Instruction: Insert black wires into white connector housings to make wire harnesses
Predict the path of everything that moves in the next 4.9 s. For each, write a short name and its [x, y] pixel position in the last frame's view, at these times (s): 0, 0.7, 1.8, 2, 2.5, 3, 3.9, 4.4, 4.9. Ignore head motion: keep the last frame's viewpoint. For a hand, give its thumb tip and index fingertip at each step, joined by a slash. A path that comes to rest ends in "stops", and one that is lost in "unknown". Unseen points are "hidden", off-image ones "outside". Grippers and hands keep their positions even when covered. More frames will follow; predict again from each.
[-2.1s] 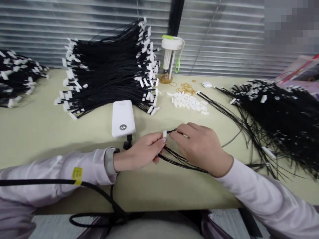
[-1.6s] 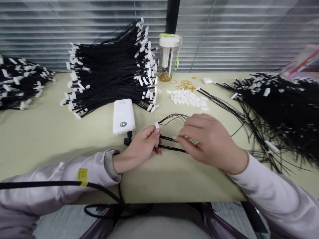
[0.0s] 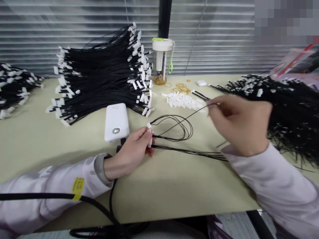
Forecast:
black wire harness with white connectors: [178, 136] [176, 148] [176, 156] [173, 156] [177, 131] [176, 130] [178, 136] [173, 149] [173, 151]
left hand: [154, 129]/[152, 140] [159, 137]/[158, 147] [162, 144]/[160, 154] [163, 144]/[161, 154] [160, 136]/[156, 147] [158, 134]/[155, 144] [153, 130]/[153, 139] [158, 133]/[158, 143] [159, 135]/[158, 145]
right hand: [211, 109]/[207, 106] [182, 132]/[180, 135] [176, 136]/[175, 140] [172, 139]/[169, 142] [171, 153]/[171, 158] [175, 148]/[176, 152] [231, 91]/[230, 75] [175, 138]/[173, 141] [176, 140]/[170, 141]

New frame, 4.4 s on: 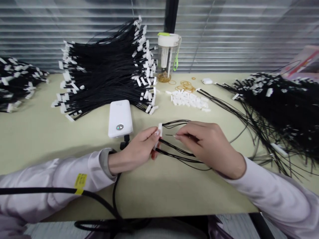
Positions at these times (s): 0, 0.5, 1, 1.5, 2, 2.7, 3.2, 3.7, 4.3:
black wire harness with white connectors: [177, 147] [178, 150] [173, 147] [176, 128] [175, 128] [182, 136] [182, 141] stops
right hand: [180, 137]/[177, 140] [181, 138]/[174, 139] [176, 141]/[175, 141] [171, 149]/[172, 151] [173, 147]/[173, 150] [215, 112]/[213, 109] [191, 126]/[188, 123] [188, 132]/[192, 141] [184, 132]/[186, 141]

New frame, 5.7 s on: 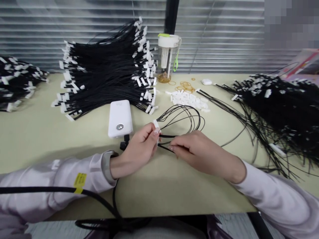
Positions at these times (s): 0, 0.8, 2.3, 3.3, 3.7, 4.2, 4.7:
black wire harness with white connectors: [182, 126] [185, 129] [180, 145] [180, 145] [181, 147] [181, 144] [177, 129]
right hand: [173, 147]/[177, 157] [234, 103]/[230, 96] [186, 133]/[183, 136] [185, 134]/[183, 137] [181, 136]/[179, 137] [182, 131]/[184, 129] [188, 146]/[197, 154]

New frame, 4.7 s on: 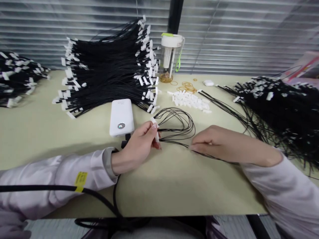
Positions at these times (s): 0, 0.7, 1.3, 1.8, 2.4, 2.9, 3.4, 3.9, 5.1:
black wire harness with white connectors: [179, 129] [176, 132] [186, 143] [185, 144] [184, 145] [182, 149] [179, 125] [178, 124] [184, 144]
left hand: [158, 126]/[158, 134] [161, 128]/[160, 138] [162, 131]/[162, 142] [163, 131]/[162, 143] [162, 130]/[161, 143] [166, 134]/[163, 145] [152, 123]/[153, 129] [151, 122]/[153, 129] [162, 129]/[161, 141]
right hand: [191, 146]/[199, 155] [187, 138]/[186, 142] [197, 123]/[194, 114] [187, 131]/[191, 139] [182, 132]/[185, 142] [176, 136]/[175, 140] [194, 139]/[201, 147] [204, 137]/[206, 143] [189, 133]/[190, 139]

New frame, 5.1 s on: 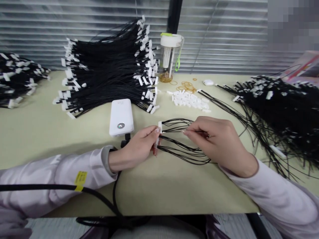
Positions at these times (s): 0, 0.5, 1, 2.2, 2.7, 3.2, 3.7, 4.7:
black wire harness with white connectors: [183, 143] [183, 144] [181, 144] [178, 127] [182, 123] [181, 143] [181, 150] [180, 150]
left hand: [161, 128]/[160, 141] [162, 129]/[160, 140] [162, 128]/[159, 140] [154, 122]/[154, 129] [156, 122]/[156, 130] [163, 132]/[160, 142] [163, 135]/[161, 145] [165, 136]/[162, 146]
right hand: [187, 132]/[189, 138] [188, 133]/[186, 137] [186, 137]/[184, 141] [188, 139]/[197, 138] [276, 89]/[284, 68] [183, 132]/[181, 135] [182, 136]/[187, 145] [181, 140]/[178, 143]

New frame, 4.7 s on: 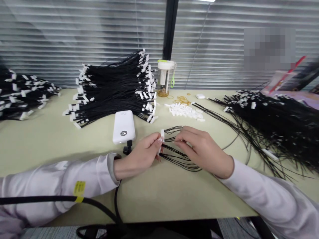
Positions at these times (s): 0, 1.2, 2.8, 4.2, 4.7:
black wire harness with white connectors: [178, 151] [169, 84] hidden hidden hidden
black wire bundle with one white connector: [228, 123] [228, 123] [246, 111] [204, 153] [210, 159]
small white connector housing: hidden hidden hidden [192, 115] [168, 147]
left hand: [164, 139]/[162, 149] [41, 105]/[71, 88] [177, 142]/[179, 130] [162, 150]/[164, 150] [167, 156]/[165, 157]

